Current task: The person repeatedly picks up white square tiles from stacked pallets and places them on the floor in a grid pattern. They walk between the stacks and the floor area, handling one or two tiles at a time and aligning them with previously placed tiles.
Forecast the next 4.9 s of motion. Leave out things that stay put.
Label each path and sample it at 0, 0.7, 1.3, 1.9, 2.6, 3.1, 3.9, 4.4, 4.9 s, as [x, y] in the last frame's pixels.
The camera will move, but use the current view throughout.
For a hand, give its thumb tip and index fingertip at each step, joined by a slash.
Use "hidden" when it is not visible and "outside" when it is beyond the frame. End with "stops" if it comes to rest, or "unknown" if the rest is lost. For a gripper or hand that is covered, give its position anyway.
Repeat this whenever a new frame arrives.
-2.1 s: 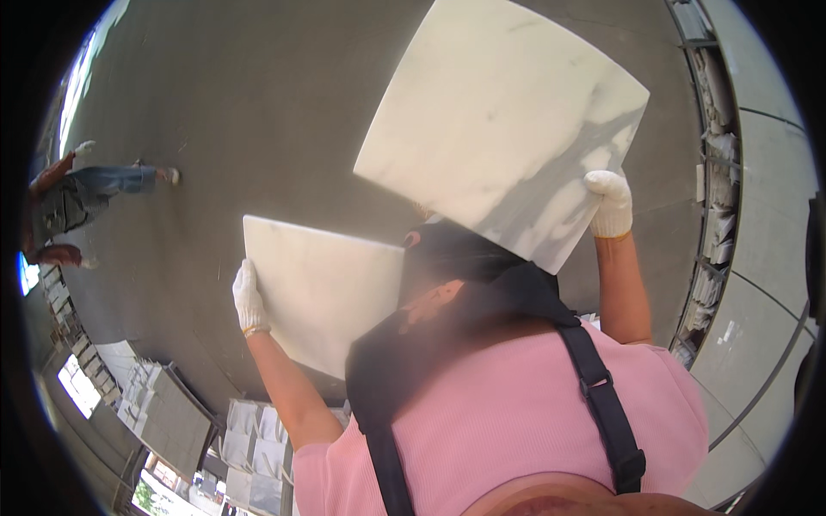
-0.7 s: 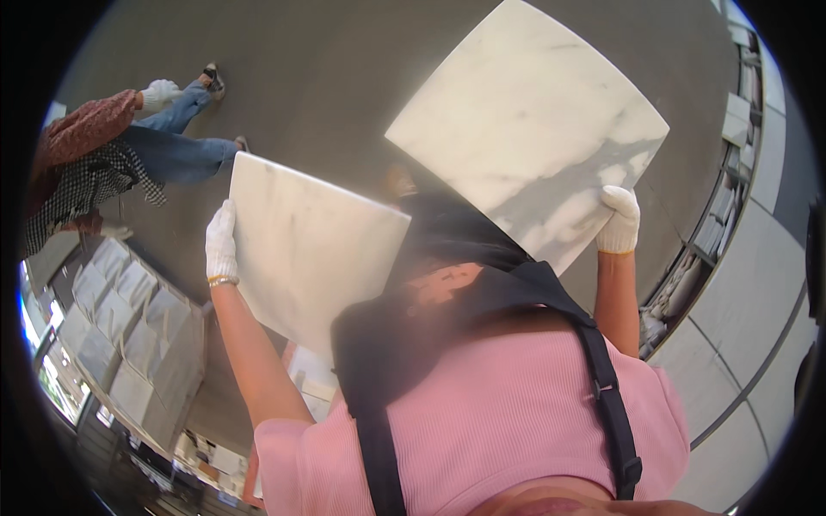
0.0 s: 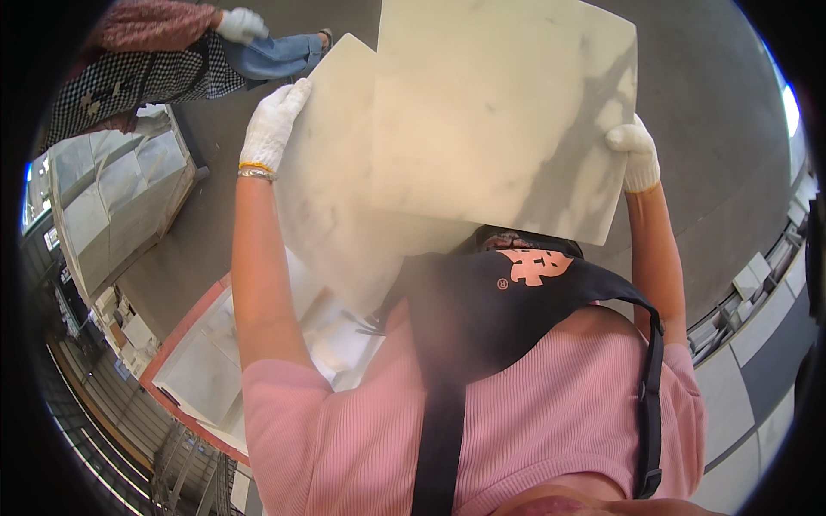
white marble tile with gray vein: [508, 116] [455, 92] [389, 81] [348, 74] [339, 82] [338, 87] outside [97, 192] [235, 260]
white marble tile with faint marks: [346, 193] [310, 185] [262, 180] [252, 197] [261, 214] [259, 216] [302, 172] [320, 167] [278, 142]
left hand: [305, 83]/[306, 90] [257, 89]/[258, 96] [222, 92]/[228, 99] [215, 106]/[222, 119] [210, 123]/[219, 139] [211, 126]/[218, 141] [246, 84]/[254, 97] [254, 93]/[261, 95] [245, 110]/[252, 121]
right hand: [613, 137]/[581, 93] [565, 102]/[535, 65] [493, 63]/[474, 47] [436, 38]/[429, 32] [413, 30]/[407, 35] [421, 50]/[412, 52] unknown

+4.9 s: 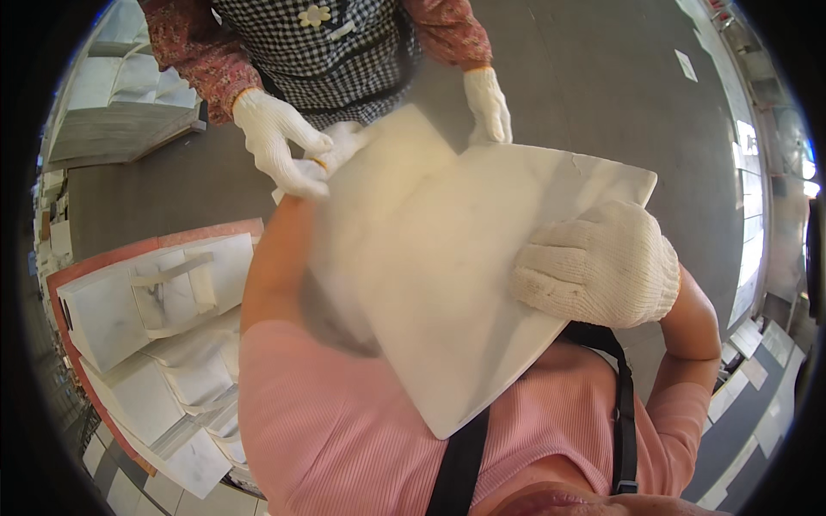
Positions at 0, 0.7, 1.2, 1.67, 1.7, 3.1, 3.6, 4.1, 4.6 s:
white marble tile with gray vein: [471, 273] [470, 284] [465, 254] [442, 217] [441, 216] [663, 161] [660, 182] [650, 161] [644, 132]
white marble tile with faint marks: [381, 174] [393, 167] [388, 161] [368, 171] [368, 170] [472, 215] [546, 264] [532, 261] [539, 245]
left hand: [379, 130]/[362, 139] [383, 124]/[362, 131] [383, 121]/[365, 127] [371, 128]/[364, 129] [369, 127]/[365, 127] [425, 160]/[404, 169] [501, 220]/[471, 233] [484, 262]/[473, 265] [492, 240]/[484, 250]
right hand: [560, 281]/[527, 268] [553, 317]/[519, 287] [544, 285]/[511, 268] [514, 237]/[482, 229] [513, 235]/[480, 227] [698, 168]/[695, 156] [686, 191]/[679, 179] [673, 182]/[669, 168] [672, 151]/[666, 140]

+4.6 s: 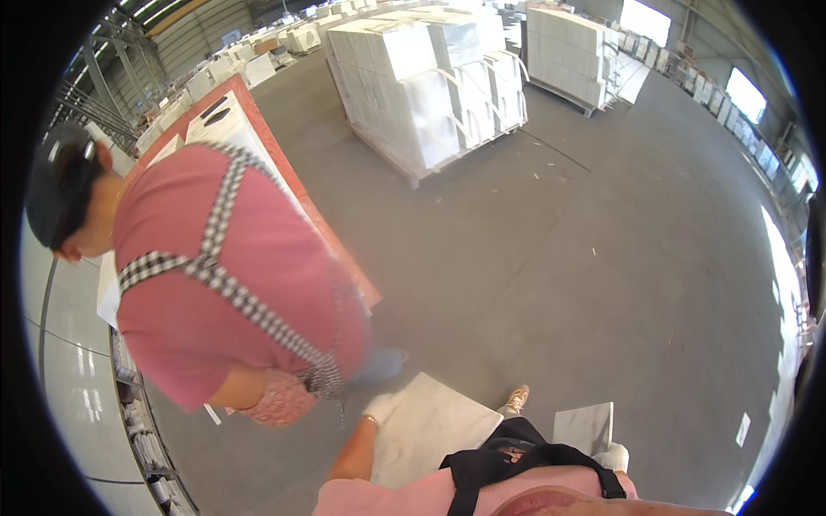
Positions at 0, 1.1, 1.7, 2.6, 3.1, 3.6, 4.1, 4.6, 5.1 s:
white marble tile with gray vein: [582, 433] [580, 212] [489, 63] [395, 15] [383, 37] [394, 26] [387, 23] stops
white marble tile with faint marks: [426, 432] [436, 241] [415, 193] [386, 157] [402, 140] [396, 145] [394, 140] [381, 123] [388, 122]
left hand: [402, 395]/[396, 401] [406, 203]/[397, 217] [371, 173]/[371, 186] [342, 148]/[341, 162] [359, 137]/[355, 156] [357, 145]/[356, 160] [353, 155]/[350, 165] [369, 154]/[372, 163] [401, 134]/[395, 149]
right hand: [592, 462]/[599, 452] [598, 231]/[598, 227] [515, 73]/[513, 73] outside/[411, 1] [418, 23]/[415, 25] [402, 16]/[398, 15] [386, 113]/[386, 126] [392, 99]/[386, 108] [390, 102]/[384, 112]

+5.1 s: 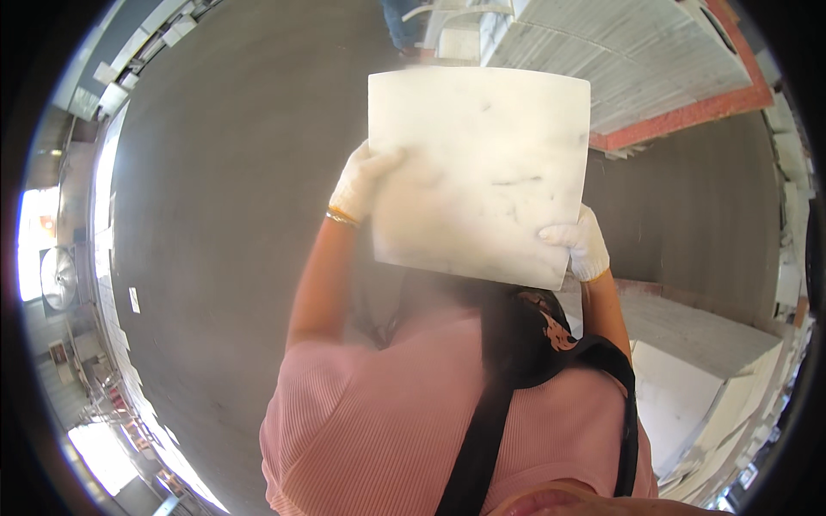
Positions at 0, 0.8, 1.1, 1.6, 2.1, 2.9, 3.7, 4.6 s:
white marble tile with faint marks: [478, 170] [405, 99] [402, 77] [420, 44] [444, 22] [449, 4] [338, 8] [359, 84]
left hand: [395, 147]/[402, 140] [308, 99]/[347, 97] [312, 75]/[349, 75] [347, 36]/[369, 45] [398, 16]/[403, 21] outside/[410, 11] [325, 4]/[332, 14] [361, 48]/[361, 75]
right hand: [545, 226]/[537, 205] [472, 83]/[466, 84] [467, 53]/[467, 64] [478, 24]/[475, 39] [493, 5]/[500, 24] outside outside outside

